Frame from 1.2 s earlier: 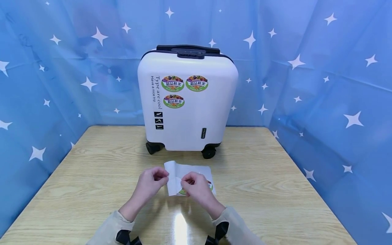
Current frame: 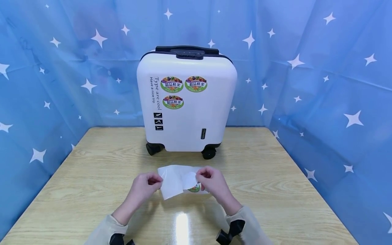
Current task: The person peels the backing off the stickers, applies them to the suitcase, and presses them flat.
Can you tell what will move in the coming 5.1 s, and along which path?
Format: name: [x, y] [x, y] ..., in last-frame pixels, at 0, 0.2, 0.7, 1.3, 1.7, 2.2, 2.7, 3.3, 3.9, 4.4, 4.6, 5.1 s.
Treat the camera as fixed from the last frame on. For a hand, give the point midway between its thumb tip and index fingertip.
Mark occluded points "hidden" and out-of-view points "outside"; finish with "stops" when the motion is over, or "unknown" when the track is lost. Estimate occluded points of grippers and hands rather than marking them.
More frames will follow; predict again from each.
white sticker backing sheet: [186, 180] [188, 182] [188, 183] [189, 187] stops
oval fruit sticker: [190, 180] [190, 175] [192, 169] [195, 161] [195, 157] [195, 154] [195, 152] [193, 151] stops
left hand: [166, 184] [165, 184] [164, 185] [166, 179] [169, 172] [177, 164] [182, 160] [189, 159] [192, 160] stops
right hand: [202, 177] [204, 173] [207, 168] [210, 161] [211, 158] [211, 155] [211, 153] [209, 153] [206, 153] [203, 154] [202, 154] [200, 152]

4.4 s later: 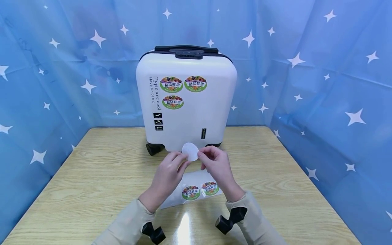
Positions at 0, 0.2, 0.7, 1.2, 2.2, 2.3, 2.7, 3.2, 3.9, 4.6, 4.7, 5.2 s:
oval fruit sticker: [190, 152] [190, 152] [192, 151] [192, 148] [192, 144] [193, 144] [192, 144] [192, 143] [193, 138] [195, 129] [195, 128] [196, 123]
left hand: [195, 161] [194, 162] [193, 159] [191, 155] [191, 150] [191, 151] [192, 152] [188, 146] [188, 138] [190, 129] [190, 128] [191, 123]
right hand: [203, 154] [202, 154] [200, 153] [202, 151] [207, 148] [207, 148] [208, 148] [207, 145] [208, 140] [210, 131] [210, 129] [211, 125]

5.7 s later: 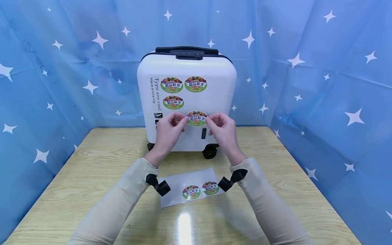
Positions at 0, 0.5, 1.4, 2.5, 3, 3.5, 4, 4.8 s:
oval fruit sticker: [197, 118] [197, 114] [198, 107] [197, 103] stops
left hand: [192, 118] [192, 113] [194, 106] [193, 102] stops
right hand: [211, 119] [211, 114] [212, 108] [211, 103] stops

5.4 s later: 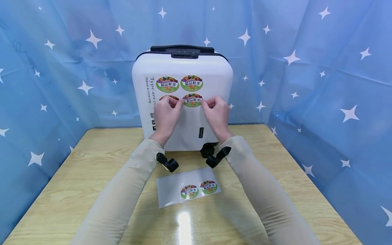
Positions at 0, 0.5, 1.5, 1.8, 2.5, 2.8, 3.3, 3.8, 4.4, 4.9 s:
left hand: [186, 101] [192, 97] [188, 105] [188, 107] [188, 107] [187, 105] [187, 109] [190, 114] [192, 120] [194, 128]
right hand: [208, 102] [205, 99] [205, 108] [206, 109] [205, 110] [206, 107] [208, 111] [208, 115] [209, 122] [210, 132]

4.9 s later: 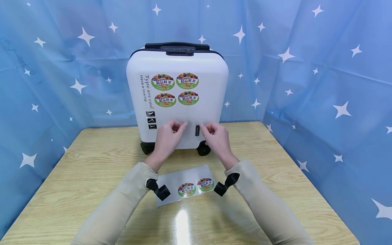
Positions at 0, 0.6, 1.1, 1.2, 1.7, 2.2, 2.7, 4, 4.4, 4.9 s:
left hand: [190, 126] [191, 138] [190, 146] [190, 148] [189, 159] [186, 170] [184, 183] [177, 195] [178, 194] [179, 189]
right hand: [206, 130] [208, 141] [207, 149] [207, 151] [203, 161] [200, 169] [199, 177] [195, 190] [195, 191] [193, 188]

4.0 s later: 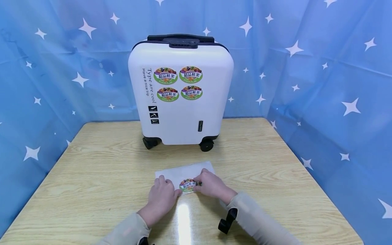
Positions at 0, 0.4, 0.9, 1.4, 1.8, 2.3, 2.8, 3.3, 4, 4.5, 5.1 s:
white sticker backing sheet: [187, 180] [187, 180] [186, 177] [189, 173] [192, 170] stops
oval fruit sticker: [188, 185] [188, 185] [187, 183] [188, 180] [190, 176] [191, 175] [193, 174] [193, 175] [192, 174] [192, 175] [198, 174]
left hand: [179, 191] [180, 190] [181, 185] [184, 179] [187, 176] [190, 174] [192, 174] [192, 176] [190, 176] [188, 175] [185, 176]
right hand: [198, 186] [197, 188] [195, 184] [192, 179] [191, 178] [191, 178] [193, 178] [192, 179] [196, 179] [203, 177] [209, 174]

